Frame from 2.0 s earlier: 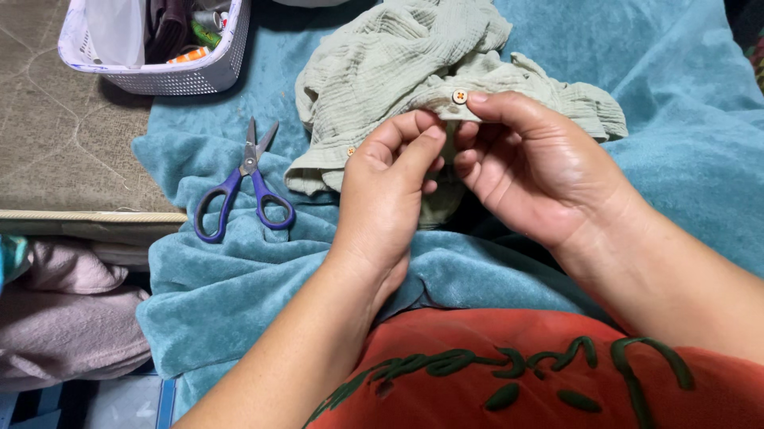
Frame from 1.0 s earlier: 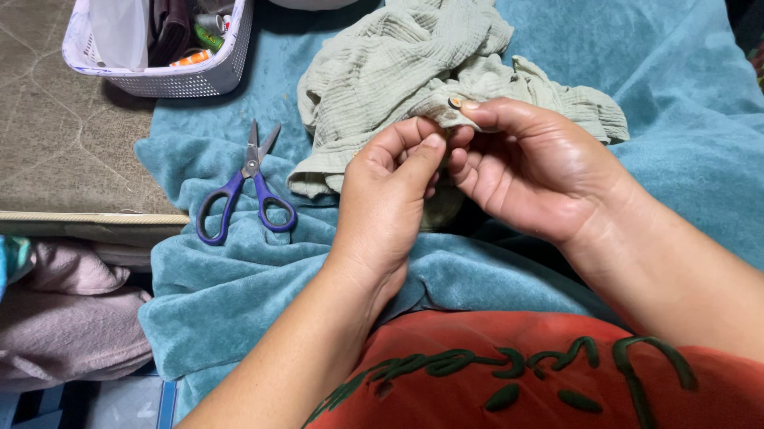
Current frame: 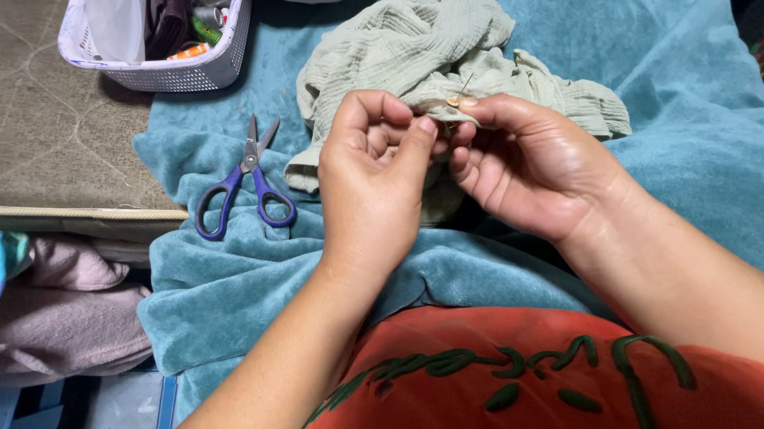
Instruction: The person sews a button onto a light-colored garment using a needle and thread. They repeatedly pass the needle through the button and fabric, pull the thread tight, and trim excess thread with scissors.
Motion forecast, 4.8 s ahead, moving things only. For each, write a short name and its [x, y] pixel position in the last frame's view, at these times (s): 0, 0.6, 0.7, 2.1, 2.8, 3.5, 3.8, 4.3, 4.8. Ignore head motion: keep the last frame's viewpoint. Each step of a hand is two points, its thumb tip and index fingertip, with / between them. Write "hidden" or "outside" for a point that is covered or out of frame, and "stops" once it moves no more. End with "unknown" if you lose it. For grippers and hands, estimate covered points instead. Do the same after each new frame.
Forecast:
light green garment: [438, 87] [442, 88] [444, 87] [446, 81] [443, 86] [449, 74] [443, 78] [436, 79] [437, 81]
needle with orange thread: [463, 88] [349, 108] [304, 96] [403, 91] [439, 103] [452, 112] [474, 60] [447, 82] [403, 123]
left hand: [431, 115]/[413, 107] [372, 79]/[375, 84] [320, 70]/[331, 77] [376, 100]/[377, 91] [416, 113]/[416, 106] [443, 108]/[439, 96] [467, 175]/[454, 172] [439, 127]/[446, 120] [398, 134]/[413, 136]
right hand: [473, 106]/[465, 109] [466, 113]/[461, 105] [469, 110]/[466, 102] [489, 86]/[486, 78] [479, 98]/[484, 72] [468, 109]/[480, 85] [496, 77]/[495, 78] [472, 104]/[465, 101] [491, 77]/[483, 77]

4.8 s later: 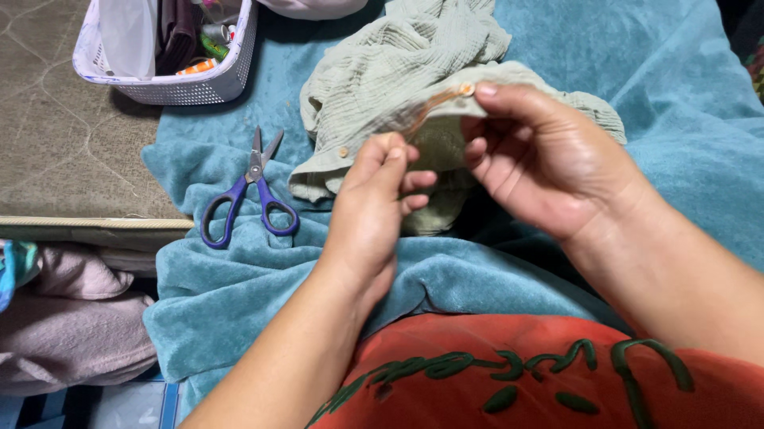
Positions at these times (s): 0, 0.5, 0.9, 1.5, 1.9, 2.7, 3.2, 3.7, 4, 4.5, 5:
needle with orange thread: [403, 133] [218, 131] [136, 165] hidden hidden [399, 111] [419, 108] [441, 111] [445, 115] [447, 114] [454, 111]
left hand: [399, 144]/[414, 146] [214, 131]/[225, 111] [144, 159]/[154, 161] [351, 152]/[337, 118] [386, 140]/[381, 127] [406, 120]/[397, 142] [405, 119]/[414, 108] [430, 123]/[428, 114] [433, 130]/[433, 128] [437, 129]/[437, 126] [440, 130]/[440, 125]
right hand: [487, 89]/[480, 89] [492, 96]/[488, 95] [497, 95]/[490, 93] [462, 121]/[460, 124] [444, 153]/[428, 152] [453, 134]/[440, 142] [474, 98]/[457, 98] [472, 98]/[455, 101] [477, 96]/[453, 98] [475, 95]/[459, 105] [477, 101]/[456, 104]

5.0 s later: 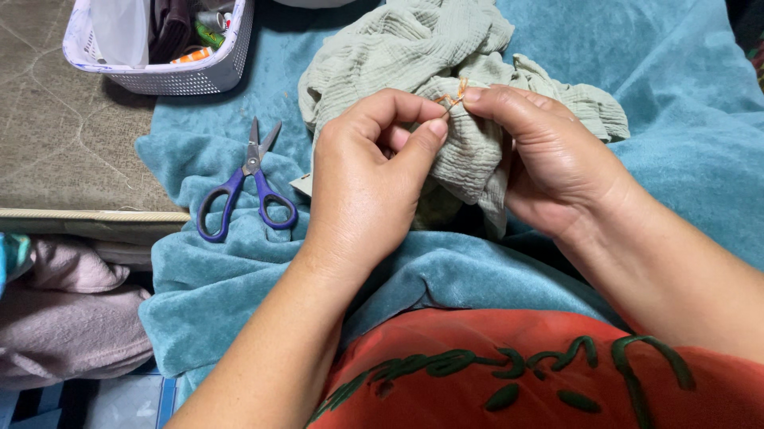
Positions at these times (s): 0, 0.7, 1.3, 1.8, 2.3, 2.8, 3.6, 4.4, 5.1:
needle with orange thread: [452, 106] [457, 98] [462, 96] [458, 98] [440, 109] [119, 76] [421, 118] [445, 118] [451, 109]
left hand: [438, 125]/[438, 120] [427, 162]/[408, 174] [416, 149]/[404, 153] [379, 146]/[369, 165] [429, 108]/[423, 110] [130, 72]/[155, 88] [409, 131]/[414, 123] [435, 133]/[440, 131] [439, 124]/[401, 113]
right hand: [475, 96]/[454, 98] [463, 100]/[476, 109] [477, 100]/[484, 110] [471, 100]/[473, 109] [449, 125]/[453, 134] [485, 93]/[473, 97] [480, 88]/[457, 92] [479, 92]/[456, 97] [456, 106]/[462, 123]

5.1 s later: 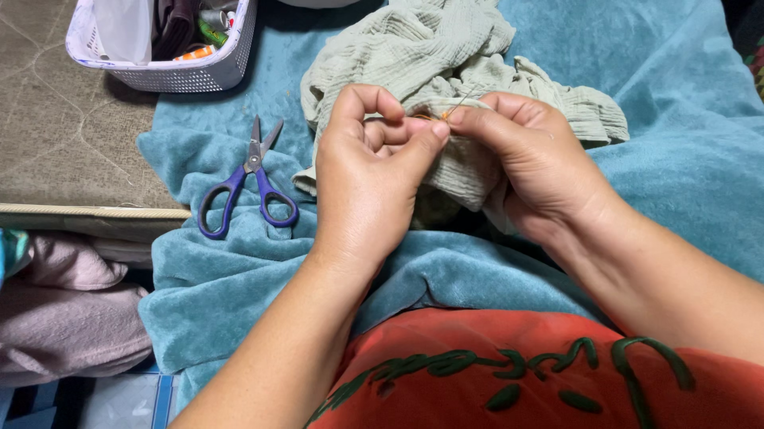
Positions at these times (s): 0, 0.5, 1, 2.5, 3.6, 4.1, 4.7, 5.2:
needle with orange thread: [454, 110] [433, 120] [394, 98] [124, 84] [440, 129] [440, 123] [463, 98] [472, 95]
left hand: [441, 124]/[404, 113] [425, 117]/[408, 115] [399, 113]/[386, 117] [136, 118]/[129, 98] [436, 135]/[441, 136] [432, 136]/[437, 137] [448, 173]/[434, 188] [399, 135]/[399, 140]
right hand: [459, 107]/[464, 124] [443, 152]/[451, 149] [439, 160]/[443, 160] [480, 98]/[473, 103] [478, 98]/[470, 103] [460, 110]/[455, 119] [469, 105]/[480, 112] [482, 99]/[487, 106]

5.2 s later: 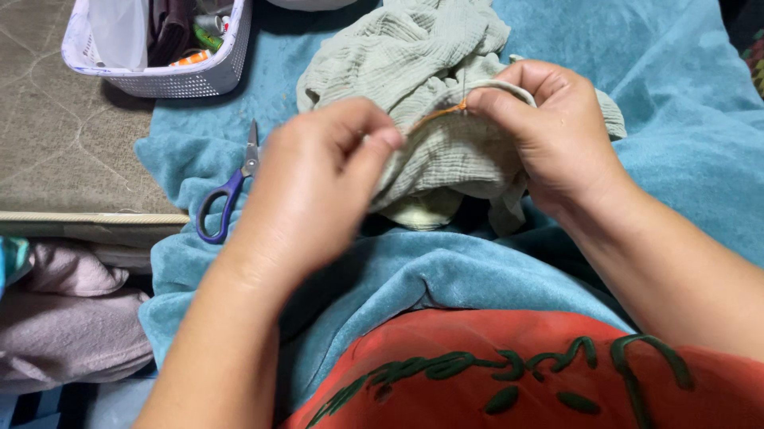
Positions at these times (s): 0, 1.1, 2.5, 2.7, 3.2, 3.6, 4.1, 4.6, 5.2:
needle with orange thread: [464, 93] [381, 73] hidden [330, 121] [438, 126] [438, 125] [434, 128] [445, 96] [447, 102]
left hand: [391, 134]/[391, 139] [386, 59]/[387, 74] [175, 128]/[180, 106] [321, 124]/[322, 109] [447, 149]/[453, 145] [443, 145]/[449, 144] [434, 144]/[439, 139] [449, 166]/[439, 165] [396, 139]/[389, 150]
right hand: [475, 97]/[480, 104] [441, 119]/[455, 134] [486, 87]/[467, 91] [474, 90]/[451, 91] [462, 98]/[460, 113] [459, 100]/[458, 111] [452, 118]/[454, 129] [455, 109]/[462, 116] [456, 107]/[457, 117]

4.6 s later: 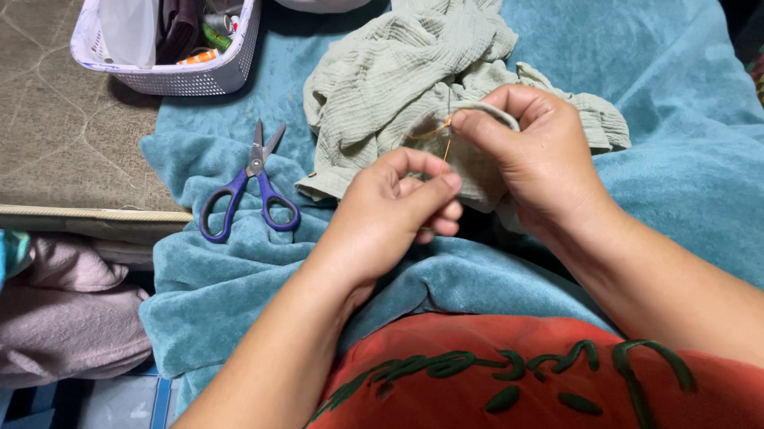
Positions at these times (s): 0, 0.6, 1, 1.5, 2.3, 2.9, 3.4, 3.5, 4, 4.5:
needle with orange thread: [450, 105] [452, 110] [422, 149] [433, 120] [445, 101] [429, 158] [455, 103] [454, 102] [366, 89] [56, 129]
left hand: [453, 174]/[443, 172] [402, 146]/[394, 157] [377, 105]/[371, 115] [396, 118]/[391, 115] [403, 120]/[400, 125] [396, 137]/[391, 130] [436, 160]/[432, 162] [440, 158]/[439, 154] [359, 96]/[362, 95] [64, 135]/[72, 124]
right hand: [461, 117]/[467, 124] [461, 116]/[462, 126] [441, 156]/[443, 159] [450, 125]/[455, 132] [464, 110]/[464, 115] [450, 173]/[451, 165] [470, 110]/[473, 115] [477, 117]/[471, 121] [442, 143]/[443, 146] [475, 126]/[480, 130]

